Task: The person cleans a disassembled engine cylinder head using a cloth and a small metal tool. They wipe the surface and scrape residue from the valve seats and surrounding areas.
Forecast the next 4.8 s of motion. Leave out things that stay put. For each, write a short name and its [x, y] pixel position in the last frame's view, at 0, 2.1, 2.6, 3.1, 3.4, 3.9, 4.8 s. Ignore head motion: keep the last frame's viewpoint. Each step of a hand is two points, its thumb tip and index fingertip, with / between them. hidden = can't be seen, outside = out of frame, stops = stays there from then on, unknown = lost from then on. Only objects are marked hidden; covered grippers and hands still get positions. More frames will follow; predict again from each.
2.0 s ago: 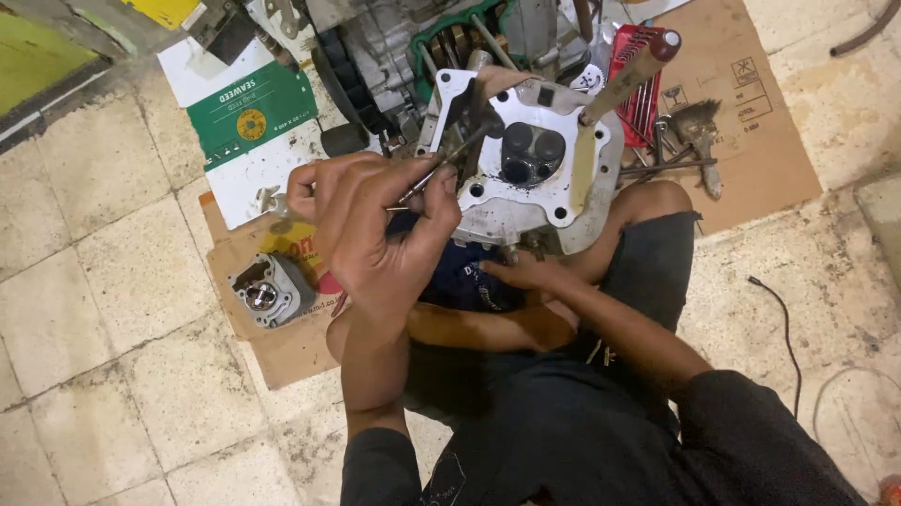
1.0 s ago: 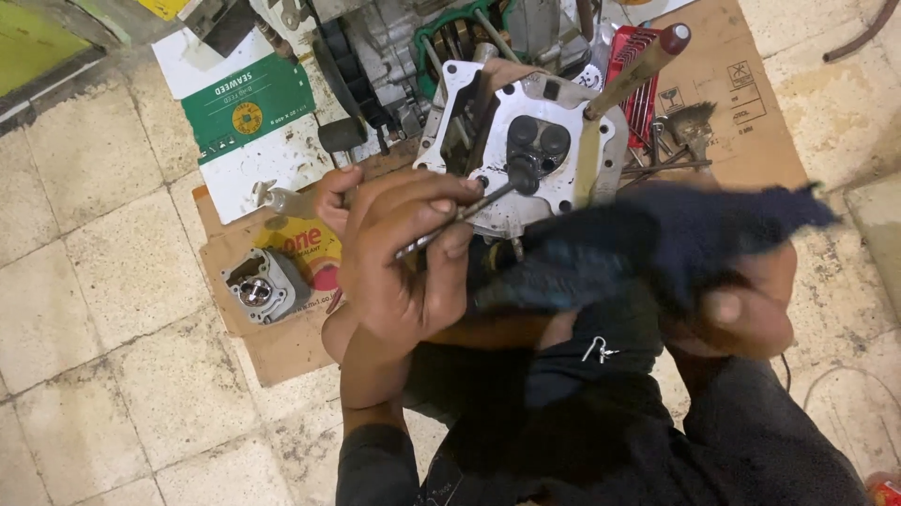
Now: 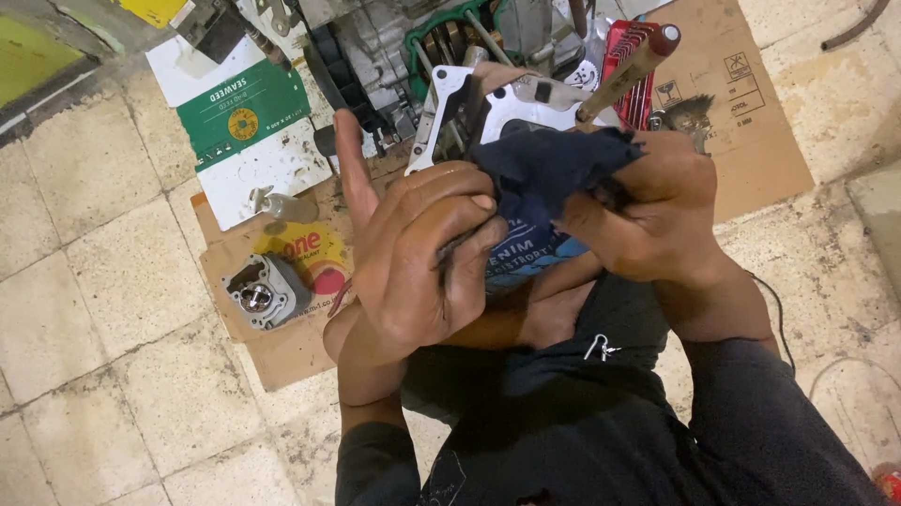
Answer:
metal engine valve: [465, 239] [481, 209] [504, 213] [495, 211] [505, 221] [532, 234] [511, 231]
dark blue cloth: [549, 190] [572, 211] [584, 179] [589, 163] [586, 152] [572, 191] [563, 185]
left hand: [491, 224]/[483, 216] [459, 203]/[452, 195] [488, 227]/[477, 204] [492, 225]/[482, 221] [503, 233]/[491, 231] [529, 256]/[514, 263] [491, 264]/[507, 297]
right hand: [546, 187]/[548, 184] [583, 228]/[589, 232] [647, 179]/[623, 149] [598, 192]/[611, 150] [581, 191]/[593, 180] [563, 208]/[577, 190] [551, 209]/[594, 221]

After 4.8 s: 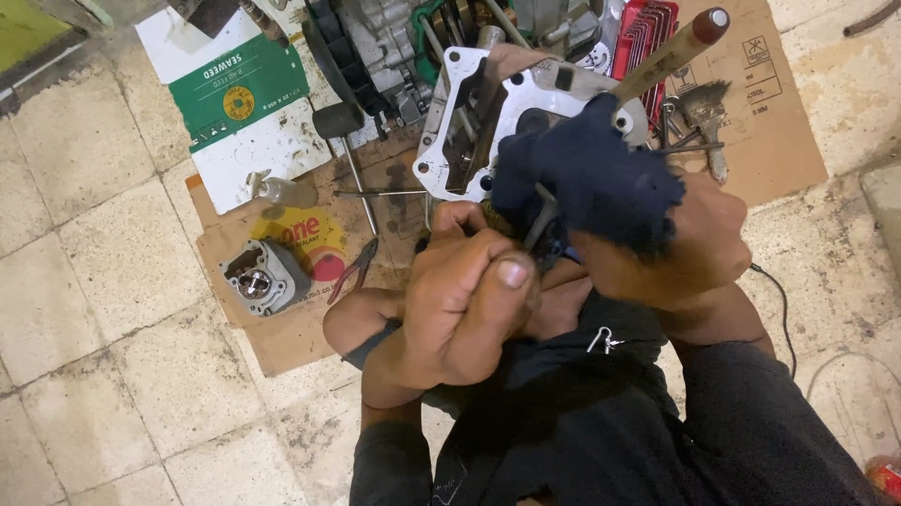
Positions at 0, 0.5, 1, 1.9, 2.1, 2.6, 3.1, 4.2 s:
metal engine valve: [536, 229] [545, 215] [556, 234] [527, 266] [542, 278] [539, 272] [518, 282] hidden
dark blue cloth: [584, 176] [602, 153] [586, 168] [557, 161] [544, 160] [576, 173] [568, 175] [573, 183]
left hand: [515, 266]/[528, 300] [524, 249]/[521, 287] [559, 249]/[518, 284] [528, 239]/[501, 289] [548, 246]/[516, 280] [541, 260]/[528, 299] [521, 264]/[527, 308] [524, 200]/[518, 189]
right hand: [571, 201]/[616, 215] [625, 181]/[646, 175] [644, 210]/[642, 183] [560, 198]/[573, 172] [556, 203]/[543, 183] [577, 192]/[583, 221] [552, 199]/[566, 187] [591, 209]/[581, 196]

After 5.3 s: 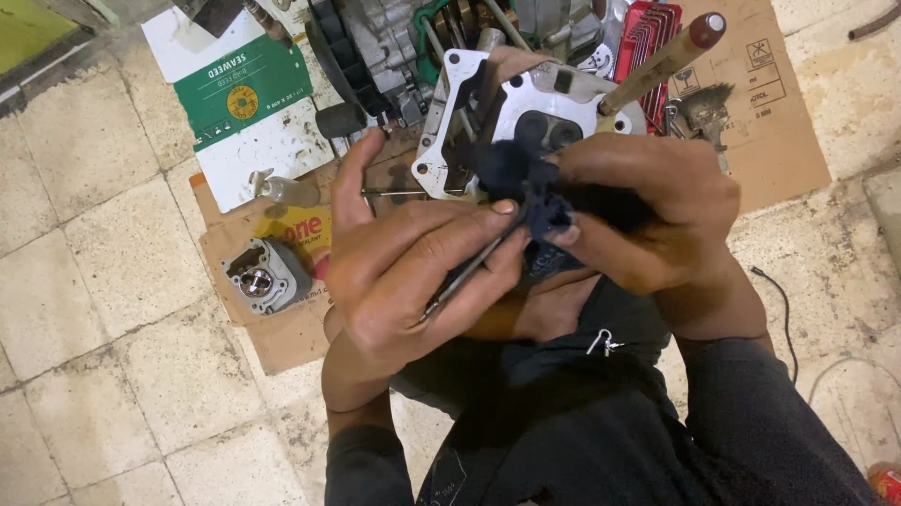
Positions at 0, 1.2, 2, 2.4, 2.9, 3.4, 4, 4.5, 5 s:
metal engine valve: [473, 264] [462, 269] [469, 180] [477, 194] [484, 229] [487, 241] [477, 246] [472, 251] [480, 252]
dark blue cloth: [528, 194] [598, 203] [550, 243] [561, 236] [561, 232] stops
left hand: [526, 239]/[503, 223] [496, 245]/[487, 225] [506, 155]/[473, 156] [510, 168]/[493, 160] [507, 204]/[507, 182] [513, 206]/[511, 198] [508, 226]/[504, 207] [506, 232]/[506, 215] [516, 248]/[512, 221]
right hand: [556, 219]/[551, 181] [670, 164]/[668, 149] [575, 287]/[545, 277] [583, 272]/[546, 268] [584, 281]/[547, 265] [590, 276]/[546, 266] [578, 276]/[545, 264] [579, 273]/[546, 264] [579, 268]/[548, 263]

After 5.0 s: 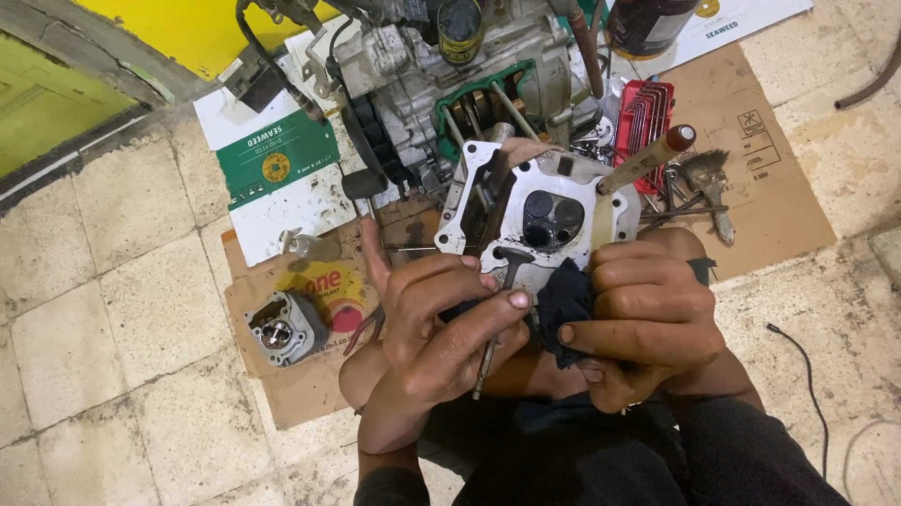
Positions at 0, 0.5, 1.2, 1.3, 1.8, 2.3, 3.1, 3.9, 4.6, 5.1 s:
metal engine valve: [496, 323] [461, 307] [438, 289] [438, 288] [450, 277] stops
dark blue cloth: [563, 309] [541, 367] [488, 326] [507, 330] stops
screwdriver with red-capped handle: [641, 163] [641, 163] [641, 163] [641, 163] [650, 171] [664, 192] [643, 186] stops
left hand: [528, 321]/[524, 296] [485, 290]/[474, 279] [465, 269]/[452, 269] [463, 272]/[447, 269] [481, 264]/[459, 258] stops
right hand: [584, 341]/[557, 334] [540, 410]/[532, 395] [506, 366]/[503, 350] [543, 398]/[544, 384] [628, 190]/[623, 176] [657, 216]/[653, 201] [634, 207]/[620, 184] [645, 206]/[634, 183] [649, 201]/[636, 179] [649, 197]/[638, 179]

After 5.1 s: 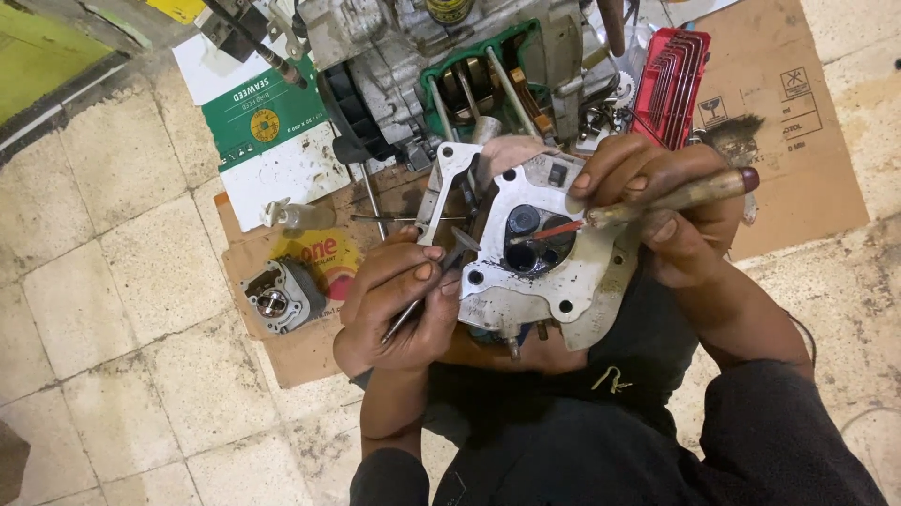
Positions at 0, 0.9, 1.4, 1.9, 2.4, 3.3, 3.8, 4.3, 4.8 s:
metal engine valve: [422, 291] [421, 287] [421, 289] [421, 285] [429, 277] [428, 276] [425, 275] [425, 275] [445, 297]
screwdriver with red-capped handle: [636, 208] [634, 244] [634, 250] [637, 258] [615, 274] [661, 227] [775, 218] [627, 201] [627, 201]
aluminium cylinder head: [527, 240] [524, 242] [525, 243] [522, 243] [521, 243] [524, 249] [522, 253] stops
left hand: [451, 275]/[428, 273] [445, 280]/[429, 261] [445, 280]/[428, 261] [446, 280]/[438, 258] [456, 281]/[452, 255] [451, 274]/[446, 253] [443, 277]/[443, 250] [447, 278]/[444, 254] [461, 308]/[473, 278]
right hand: [650, 217]/[639, 194] [650, 253]/[640, 229] [653, 254]/[639, 233] [649, 274]/[647, 237] [620, 297]/[627, 273] [675, 242]/[671, 211] [735, 192]/[723, 178] [637, 247]/[693, 163] [577, 360]/[549, 270]

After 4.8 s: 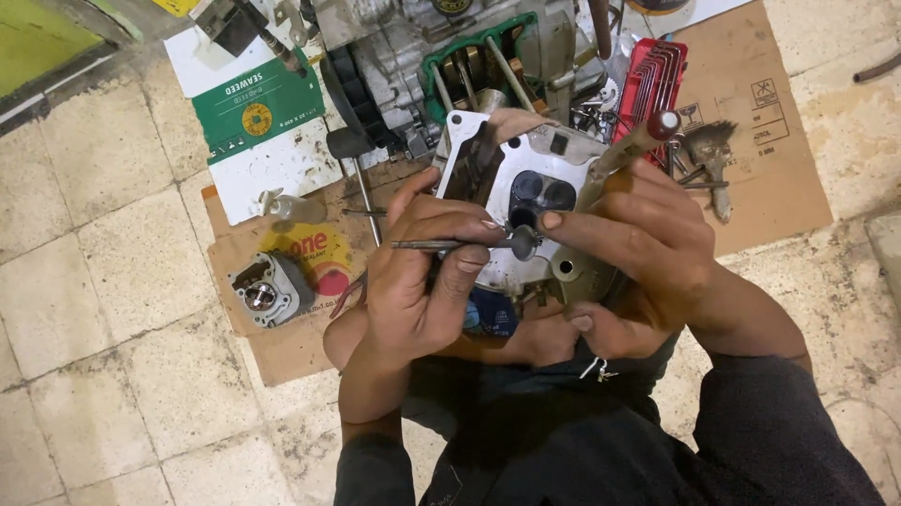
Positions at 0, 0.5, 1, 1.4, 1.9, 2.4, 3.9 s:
right hand: [582, 309]/[556, 225] [572, 313]/[539, 233] [570, 305]/[546, 229] [562, 311]/[540, 232] [562, 309]/[543, 227] [562, 288]/[544, 235] [555, 295]/[541, 230]

